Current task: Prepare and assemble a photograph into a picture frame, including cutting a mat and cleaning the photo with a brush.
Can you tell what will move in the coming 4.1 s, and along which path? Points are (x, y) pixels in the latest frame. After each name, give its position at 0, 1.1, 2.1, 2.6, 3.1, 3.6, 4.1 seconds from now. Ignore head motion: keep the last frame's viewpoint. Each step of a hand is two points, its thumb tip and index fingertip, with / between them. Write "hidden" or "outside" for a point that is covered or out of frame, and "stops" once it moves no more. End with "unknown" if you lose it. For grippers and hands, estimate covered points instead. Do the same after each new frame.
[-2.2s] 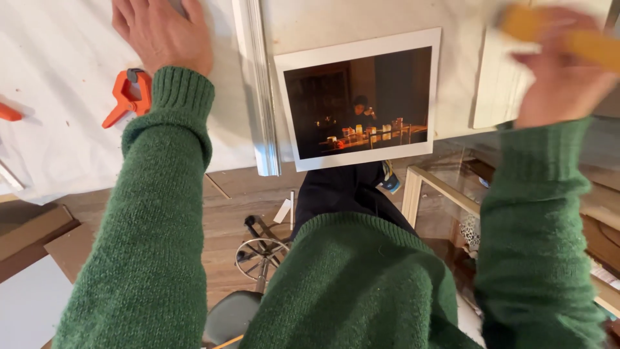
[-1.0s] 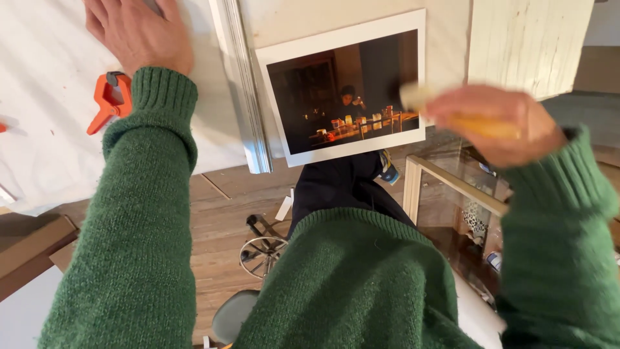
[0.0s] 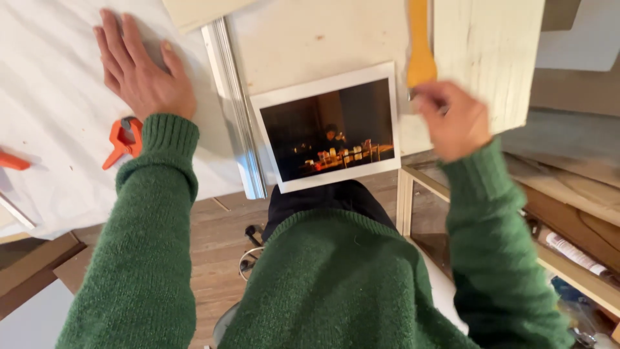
white-bordered photograph of a person at a table: (328, 129) (349, 122) (393, 165) (365, 161) (363, 109) (390, 100) (330, 82)
flat brush with yellow wooden handle: (420, 53) (388, 13) stops
left hand: (164, 46)/(123, 13) (253, 160)/(252, 147) (291, 154)/(297, 133) (270, 176)/(276, 157) (194, 179)/(211, 158) (52, 225)/(70, 210) outside
right hand: (421, 99)/(424, 85) (434, 157)/(421, 145) (539, 108)/(509, 84) (477, 56)/(410, 67) (431, 84)/(394, 85) (389, 22)/(362, 29) (411, 66)/(384, 62)

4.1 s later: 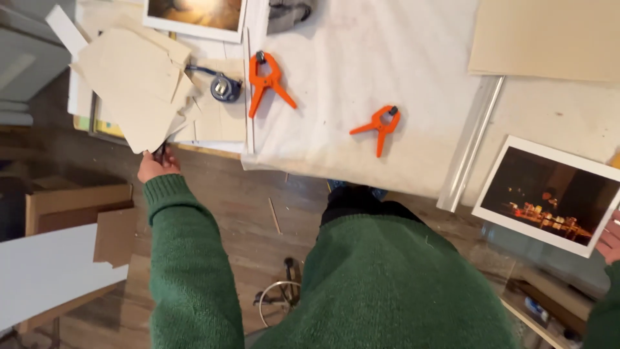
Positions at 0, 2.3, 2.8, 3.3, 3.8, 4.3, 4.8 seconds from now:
white-bordered photograph of a person at a table: (550, 197) (550, 197) (549, 204) (547, 212) stops
thin black and wood picture frame: (121, 121) (40, 128) (27, 149) (412, 113) (574, 223) (546, 165) (424, 145)
long metal straightedge ruler: (472, 142) (472, 142) (472, 142) (472, 142) (472, 142) (472, 142) (490, 159)
left hand: (145, 148)/(154, 145) (32, 192)/(44, 195) (22, 201)/(29, 200) (320, 165)/(330, 164) (485, 233)/(487, 224) (459, 215)/(467, 211) (373, 211)/(383, 204)
right hand: outside/(592, 202) (607, 209)/(598, 198) unknown

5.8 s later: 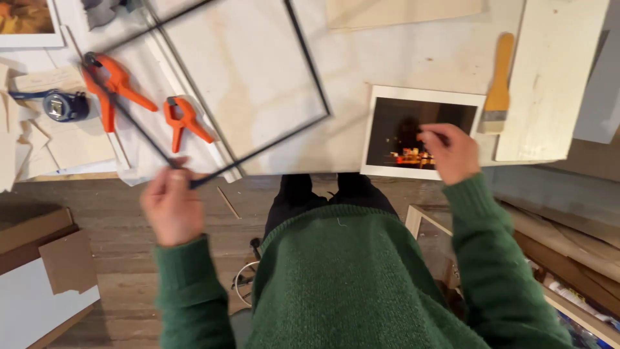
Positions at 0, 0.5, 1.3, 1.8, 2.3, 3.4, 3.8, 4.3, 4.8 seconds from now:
white-bordered photograph of a person at a table: (421, 133) (405, 130) (514, 115) (349, 115) (339, 121) (335, 121) (332, 120) (334, 120) (342, 123)
thin black and wood picture frame: (208, 82) (301, 96) (319, 113) (343, 110) (340, 119) (339, 119) (336, 117) (337, 119) (344, 123)
left hand: (181, 173)/(185, 162) (324, 154)/(312, 140) (379, 156)/(372, 140) (296, 180)/(291, 151) (279, 173)/(278, 150) (282, 170)/(277, 150) (280, 170)/(276, 148) (280, 171)/(278, 151) (286, 172)/(284, 156)
right hand: (425, 134)/(424, 127) (466, 165)/(456, 161) (581, 167)/(575, 152) (413, 149)/(409, 128) (396, 157)/(396, 137) (398, 158)/(405, 140) (394, 168)/(398, 146) (394, 170)/(393, 152) (399, 167)/(396, 153)

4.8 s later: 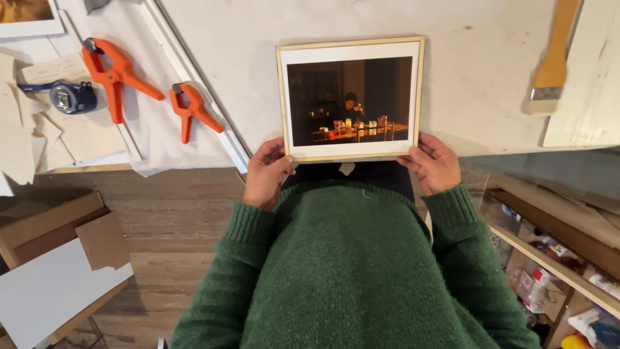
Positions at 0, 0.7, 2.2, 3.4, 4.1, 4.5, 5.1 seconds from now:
white-bordered photograph of a person at a table: (351, 101) (348, 98) (350, 100) (385, 117) (415, 112) (428, 122) (428, 122)
flat brush with yellow wooden handle: (554, 60) (554, 60) (554, 60) (554, 60) (563, 52) (556, 203) (580, 150)
thin black and wood picture frame: (351, 101) (349, 98) (350, 97) outside hidden hidden hidden
left hand: (289, 157)/(287, 140) (291, 153)/(290, 138) (320, 157)/(319, 146) outside (340, 162)/(338, 158) (333, 184)/(334, 179) (315, 200)/(314, 196)
right hand: (415, 148)/(411, 132) (417, 148)/(412, 131) (433, 146)/(417, 141) (479, 161)/(462, 159) (558, 61)/(573, 59) (557, 195)/(550, 196) (577, 147)/(569, 138)

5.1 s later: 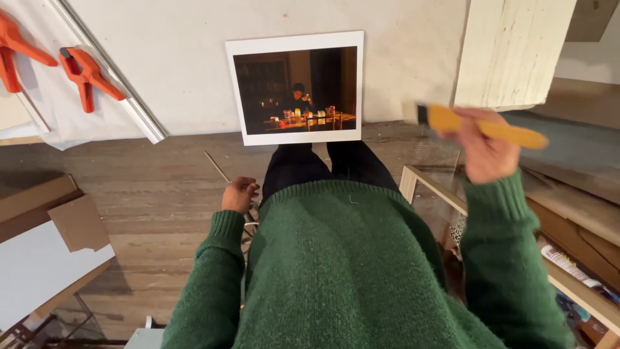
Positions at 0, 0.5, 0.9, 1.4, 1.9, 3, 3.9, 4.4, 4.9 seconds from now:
flat brush with yellow wooden handle: (470, 124) (356, 165) (379, 93) (410, 88) (394, 81) (308, 83) (281, 164) (435, 67) (472, 125)
left hand: (253, 183)/(254, 180) (243, 195)/(244, 193) (242, 194)/(243, 191) (242, 187)/(243, 185) (244, 187)/(245, 185) (245, 191)/(246, 188) (237, 188)/(238, 186) (231, 183)/(233, 181) (230, 174)/(232, 171)
right hand: (466, 121)/(459, 112) (356, 141)/(340, 140) (371, 109)/(363, 103) (394, 97)/(386, 88) (377, 92)/(368, 84) (298, 118)/(289, 112) (274, 165)/(273, 167) (418, 62)/(424, 55) (442, 116)/(451, 108)

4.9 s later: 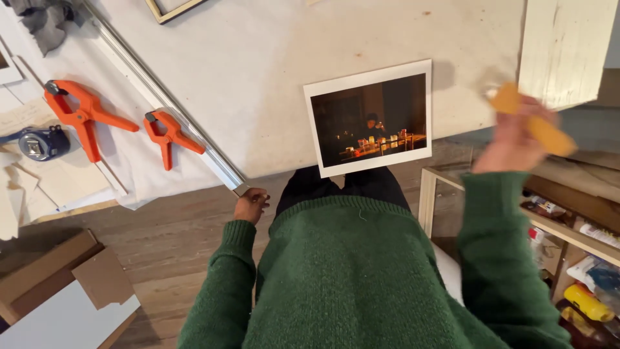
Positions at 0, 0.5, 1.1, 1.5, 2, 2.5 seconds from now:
white-bordered photograph of a person at a table: (370, 119) (370, 119) (370, 119) (370, 119) (362, 119) (355, 110)
flat brush with yellow wooden handle: (526, 116) (523, 136) (594, 166) (488, 159) (474, 86) (455, 55)
left hand: (264, 196)/(265, 193) (261, 192)/(262, 189) (262, 193)/(264, 192) (275, 194)/(276, 192) (304, 170)/(309, 162) (310, 184)/(310, 170)
right hand: (491, 111)/(498, 103) (502, 129)/(505, 130) (590, 169)/(590, 162) (482, 163)/(477, 160) (471, 80)/(481, 68) (434, 80)/(413, 80)

